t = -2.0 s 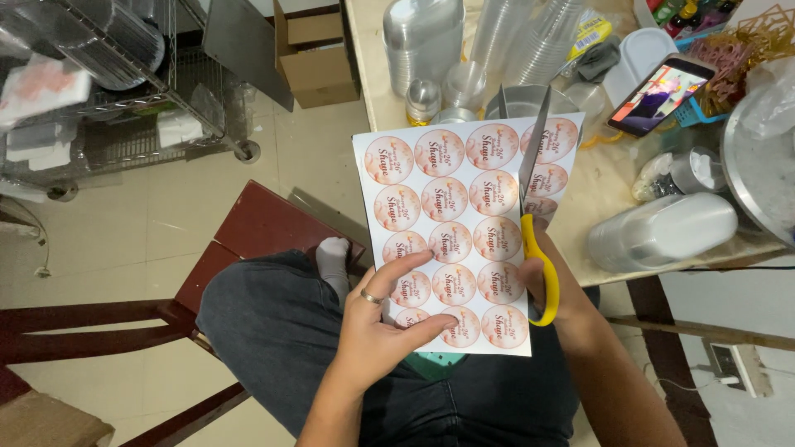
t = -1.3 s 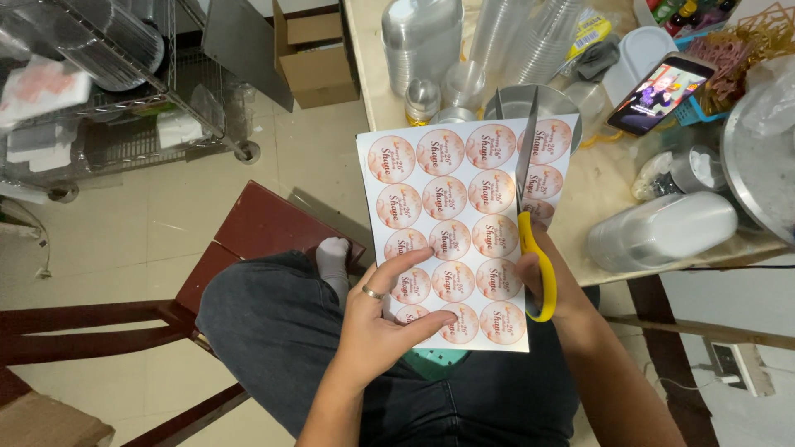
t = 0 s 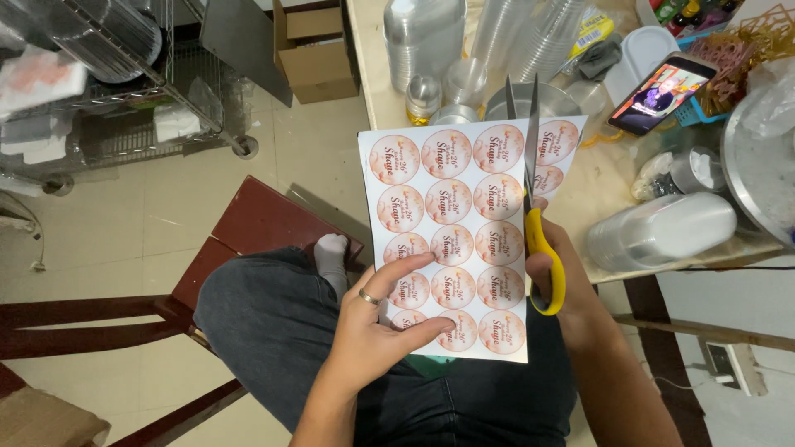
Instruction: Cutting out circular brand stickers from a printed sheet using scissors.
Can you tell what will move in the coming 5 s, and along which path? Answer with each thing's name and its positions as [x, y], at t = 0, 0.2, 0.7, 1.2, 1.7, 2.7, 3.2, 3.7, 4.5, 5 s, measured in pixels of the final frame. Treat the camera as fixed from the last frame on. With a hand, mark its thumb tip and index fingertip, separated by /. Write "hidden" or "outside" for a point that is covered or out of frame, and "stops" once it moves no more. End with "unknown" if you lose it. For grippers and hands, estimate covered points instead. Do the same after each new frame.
yellow-handled scissors: [532, 214] [529, 213] [529, 214] [529, 215] [520, 224] [493, 247] [534, 253] [499, 239] [498, 252] [498, 255]
white sheet of round pink stickers: [451, 240] [449, 241] [450, 241] [451, 242] [456, 248] [447, 258] [415, 248] [405, 245] [413, 242] [419, 244]
left hand: [450, 330]/[426, 260] [448, 329]/[426, 260] [450, 330]/[428, 260] [452, 329]/[430, 261] [455, 318]/[435, 259] [446, 300]/[436, 260] [422, 281]/[406, 248] [407, 268]/[396, 246] [408, 265]/[405, 244] [419, 272]/[409, 246]
right hand: [551, 264]/[489, 206] [551, 262]/[491, 212] [549, 259]/[490, 211] [531, 259]/[488, 218] [534, 248]/[491, 241] [491, 256]/[488, 278] [524, 257]/[510, 257] [488, 243]/[474, 244] [491, 260]/[475, 260] [491, 263]/[475, 262]

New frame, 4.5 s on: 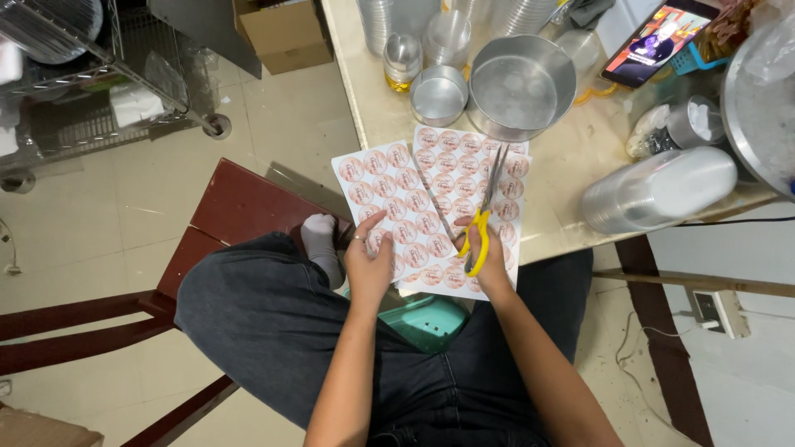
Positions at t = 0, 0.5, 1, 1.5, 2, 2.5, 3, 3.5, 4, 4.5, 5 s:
yellow-handled scissors: [482, 215] [482, 218] [480, 231] [439, 269] [444, 268] [450, 274] stops
white sheet of round pink stickers: [393, 211] [399, 213] [350, 112] [354, 122] [372, 133] [368, 137] [378, 140] [382, 140] [382, 141] [395, 145] [393, 148]
left hand: [389, 235]/[384, 214] [401, 241]/[389, 216] [371, 199]/[345, 173] [377, 218]/[346, 159] [387, 231]/[364, 169] [387, 241]/[358, 176] [393, 240]/[366, 177] [396, 242]/[370, 178] [397, 243]/[371, 179] [405, 247]/[380, 184] [405, 248]/[380, 183]
right hand: [475, 224]/[459, 224] [475, 226]/[459, 227] [487, 254]/[452, 236] [437, 307]/[419, 280] [436, 301]/[422, 279] [455, 319]/[433, 295] [458, 311]/[433, 290] [458, 308]/[432, 286] [457, 307]/[431, 286] [460, 312]/[425, 274] [463, 311]/[425, 273]

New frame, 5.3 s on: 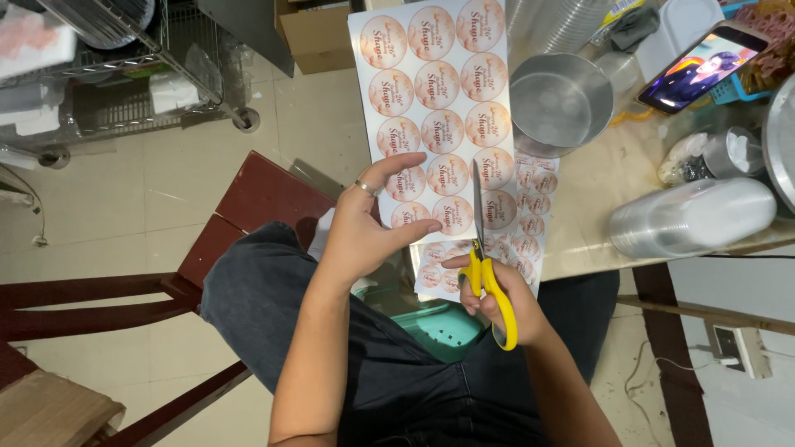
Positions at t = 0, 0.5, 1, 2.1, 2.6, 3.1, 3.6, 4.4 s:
yellow-handled scissors: [481, 260] [482, 262] [482, 254] [486, 244] [488, 240] [490, 237] [490, 233] [491, 226]
left hand: [437, 229]/[422, 162] [439, 232]/[422, 163] [438, 230]/[419, 161] [442, 235]/[426, 167] [444, 238]/[428, 171] [445, 240]/[429, 172] stops
right hand: [490, 304]/[449, 265] [491, 308]/[449, 266] [480, 300]/[453, 265] [503, 293]/[472, 271] [501, 290]/[474, 276] [495, 284]/[471, 266] [497, 278]/[474, 268] [487, 268]/[471, 267]

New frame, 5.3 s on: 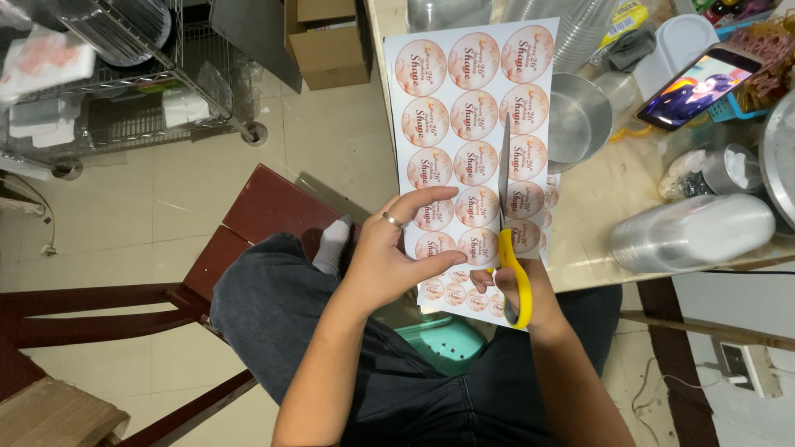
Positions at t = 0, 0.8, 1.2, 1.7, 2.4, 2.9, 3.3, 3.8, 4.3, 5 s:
yellow-handled scissors: [506, 231] [511, 224] [512, 222] [516, 220] [506, 230] [496, 234] [494, 233] [500, 232] [490, 262] [541, 243]
white sheet of round pink stickers: [476, 151] [482, 156] [480, 157] [486, 159] [471, 176] [462, 188] [458, 188] [471, 194] [488, 192] [469, 213]
left hand: [461, 260]/[450, 196] [465, 263]/[454, 198] [463, 264]/[454, 200] [465, 267]/[457, 202] [453, 248]/[447, 201] [443, 233]/[433, 179] [441, 234]/[431, 178] [448, 239]/[441, 182] [468, 225]/[465, 179] [459, 214]/[464, 195]
right hand: [493, 272]/[489, 243] [494, 275]/[492, 240] [499, 272]/[494, 239] [510, 266]/[496, 221] [497, 273]/[491, 230] [494, 274]/[484, 230] [494, 275]/[481, 231] [491, 271]/[477, 235] [478, 300]/[474, 297] [531, 269]/[554, 250]

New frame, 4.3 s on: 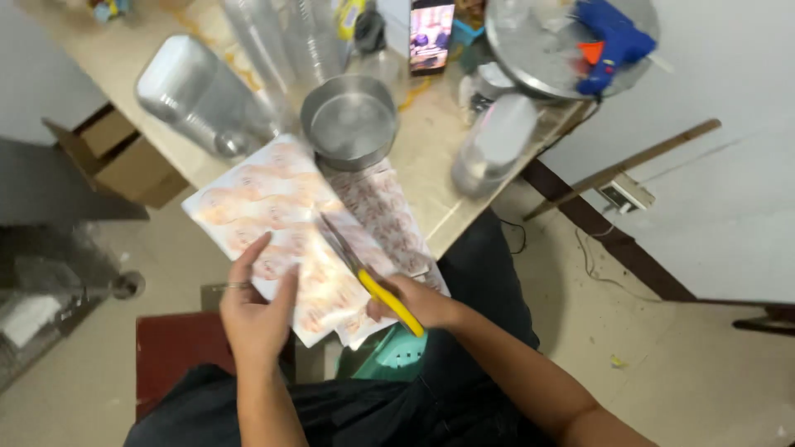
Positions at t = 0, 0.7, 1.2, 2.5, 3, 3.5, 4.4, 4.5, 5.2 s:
yellow-handled scissors: [364, 274] [391, 233] [410, 220] hidden hidden [468, 245] [468, 238] [461, 241] [459, 232]
white sheet of round pink stickers: [292, 236] [315, 251] [339, 240] hidden hidden [329, 221] [400, 228] [407, 227] [410, 233]
left hand: [295, 271]/[265, 239] [308, 257]/[299, 240] [328, 250]/[314, 232] [293, 276]/[286, 282] [315, 232]/[297, 238] [335, 241]/[295, 235] [412, 249]/[391, 221] [412, 247]/[393, 220] [394, 242]/[389, 221]
right hand: [371, 312]/[373, 310] [398, 258]/[405, 231] [412, 240]/[424, 221] unknown

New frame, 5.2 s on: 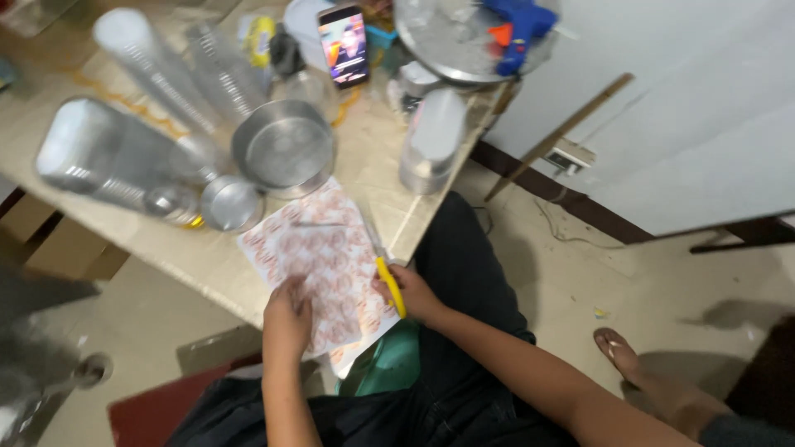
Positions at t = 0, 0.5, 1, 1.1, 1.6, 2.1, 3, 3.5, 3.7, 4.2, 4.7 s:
yellow-handled scissors: [381, 263] [378, 263] [377, 262] [377, 262] [378, 258] [380, 267] [355, 313] [344, 309] [342, 302] [330, 284] [335, 285]
white sheet of round pink stickers: [323, 283] [322, 285] [305, 268] [296, 268] [271, 250] [255, 266] [249, 274] [263, 277] [269, 284] [268, 282] [273, 291]
left hand: [308, 297]/[299, 277] [320, 305]/[307, 284] [291, 289]/[290, 274] [283, 288]/[278, 274] [287, 280]/[256, 263] [275, 291]/[252, 273] [267, 297]/[246, 282] [278, 305]/[246, 281] [282, 307]/[248, 282] [282, 301]/[242, 275] [276, 310]/[240, 270]
right hand: [374, 285]/[375, 281] [369, 286]/[372, 279] [370, 286]/[369, 277] [371, 287]/[369, 276] [373, 285]/[373, 280] [376, 289]/[373, 282] [372, 329]/[360, 345] [355, 332]/[342, 332] [352, 322]/[338, 326] [339, 310]/[332, 305] [352, 312]/[337, 279]

